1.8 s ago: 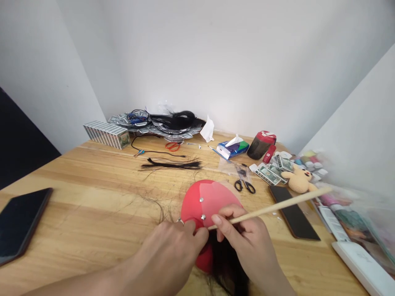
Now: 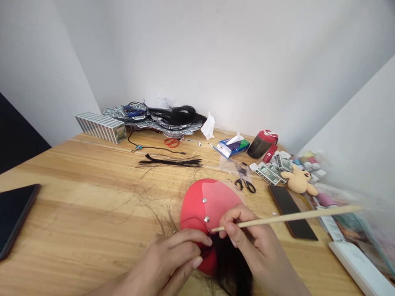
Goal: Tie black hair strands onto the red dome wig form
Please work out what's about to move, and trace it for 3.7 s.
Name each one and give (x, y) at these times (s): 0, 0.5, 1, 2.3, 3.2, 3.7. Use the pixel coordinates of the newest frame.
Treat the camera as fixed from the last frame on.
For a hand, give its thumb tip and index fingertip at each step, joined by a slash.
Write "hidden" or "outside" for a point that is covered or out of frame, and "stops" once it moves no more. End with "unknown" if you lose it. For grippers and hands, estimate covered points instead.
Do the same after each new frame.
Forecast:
wooden ventilating needle: (285, 218) (297, 227) (280, 214) (275, 214) (264, 203) (266, 204)
thin bunch of black hair strands: (194, 233) (196, 231) (191, 235) (185, 230) (188, 235) (191, 238)
left hand: (194, 257)/(207, 269) (193, 255)/(203, 268) (188, 234)/(182, 261) (179, 220)/(174, 241) (187, 229)/(183, 248) (190, 236)/(184, 256)
right hand: (226, 218)/(222, 234) (225, 220)/(220, 235) (222, 216)/(222, 238) (217, 219)/(214, 242) (212, 213)/(219, 241) (214, 211)/(224, 244)

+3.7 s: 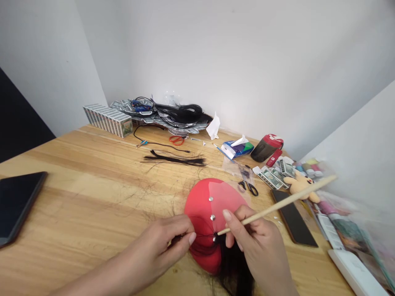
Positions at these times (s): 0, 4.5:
wooden ventilating needle: (276, 206) (256, 287)
right hand: (222, 210)/(231, 243) (251, 268)/(254, 228)

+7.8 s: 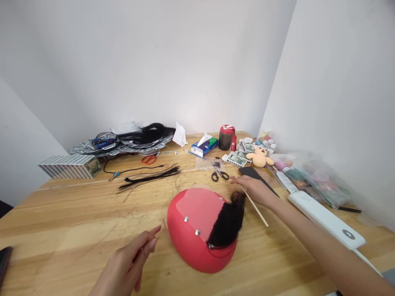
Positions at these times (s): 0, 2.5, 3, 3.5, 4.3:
wooden ventilating needle: (254, 206) hidden hidden (211, 257) (256, 227)
thin bunch of black hair strands: hidden hidden (145, 247) (182, 244) (192, 215)

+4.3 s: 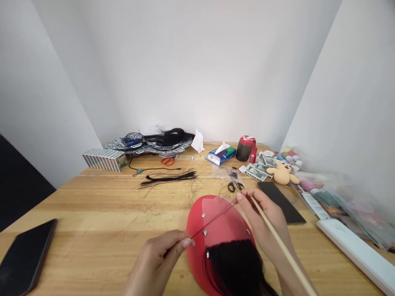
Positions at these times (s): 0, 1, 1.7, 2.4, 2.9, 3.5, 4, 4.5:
wooden ventilating needle: (283, 245) (290, 186) (284, 176) (259, 186) (239, 212) (273, 194) (254, 220) (301, 178)
thin bunch of black hair strands: (213, 220) (215, 177) (186, 155) (192, 164) (210, 174) (212, 175) (210, 184) (212, 167)
left hand: (191, 237)/(191, 253) (201, 177)/(203, 185) (130, 136)/(130, 145) (193, 159)/(190, 169) (204, 165)/(204, 175) (207, 174)/(203, 189) (210, 177)/(208, 187) (197, 160)/(191, 178)
right hand: (238, 193)/(237, 201) (230, 172)/(232, 182) (242, 167)/(245, 176) (228, 168)/(227, 174) (218, 177)/(213, 181) (238, 167)/(238, 170) (207, 188)/(210, 197) (247, 165)/(247, 178)

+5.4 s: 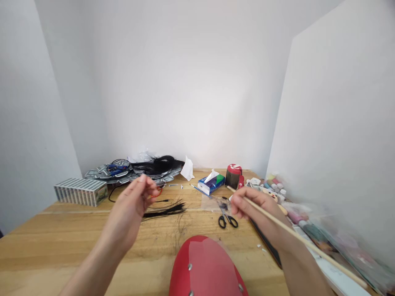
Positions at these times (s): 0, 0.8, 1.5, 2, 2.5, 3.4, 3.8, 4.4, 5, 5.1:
wooden ventilating needle: (296, 236) (272, 206) (251, 232) (273, 223) (262, 212) (227, 225) (245, 225) (264, 209) (229, 218) (229, 216)
thin bunch of black hair strands: (159, 186) (198, 208) (216, 203) (214, 196) (203, 185) (205, 189) (203, 192) (192, 184) (207, 193) (208, 197)
left hand: (151, 172)/(150, 184) (200, 203)/(194, 227) (216, 197)/(214, 210) (206, 187)/(204, 199) (200, 179)/(203, 187) (208, 183)/(210, 191) (197, 178)/(198, 181) (166, 169)/(168, 166) (213, 187)/(211, 193) (218, 192)/(218, 197)
right hand: (231, 195)/(234, 208) (229, 189)/(230, 196) (216, 206)/(217, 213) (229, 198)/(233, 208) (240, 187)/(241, 191) (200, 203)/(200, 192) (207, 197)/(207, 208) (226, 194)/(230, 205) (207, 198)/(205, 201) (210, 196)/(206, 200)

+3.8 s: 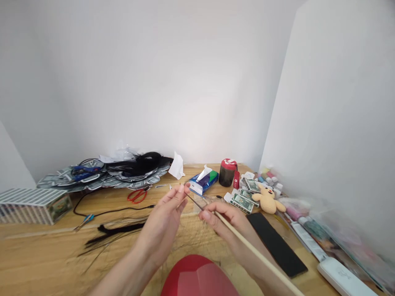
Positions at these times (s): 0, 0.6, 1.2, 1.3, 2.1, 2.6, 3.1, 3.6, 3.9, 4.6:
wooden ventilating needle: (256, 251) (277, 223) (233, 240) (232, 238) (249, 235) (257, 248) (249, 231) (244, 240) (238, 239) (236, 238)
thin bunch of black hair strands: (194, 202) (180, 191) (200, 203) (202, 209) (201, 208) (208, 215) (200, 206) (209, 210) (210, 213) (212, 215)
left hand: (187, 183)/(187, 188) (145, 171)/(145, 169) (209, 196)/(205, 202) (216, 203)/(215, 206) (202, 207)/(200, 222) (208, 214)/(206, 226) (195, 189)/(193, 200) (213, 207)/(211, 221) (213, 208)/(214, 220) (213, 205)/(220, 215)
right hand: (201, 210)/(201, 223) (225, 202)/(230, 216) (201, 211)/(199, 215) (204, 208)/(199, 214) (220, 201)/(214, 192) (212, 210)/(219, 225) (203, 217)/(204, 230) (208, 213)/(204, 207) (209, 215)/(207, 217) (211, 215)/(210, 229)

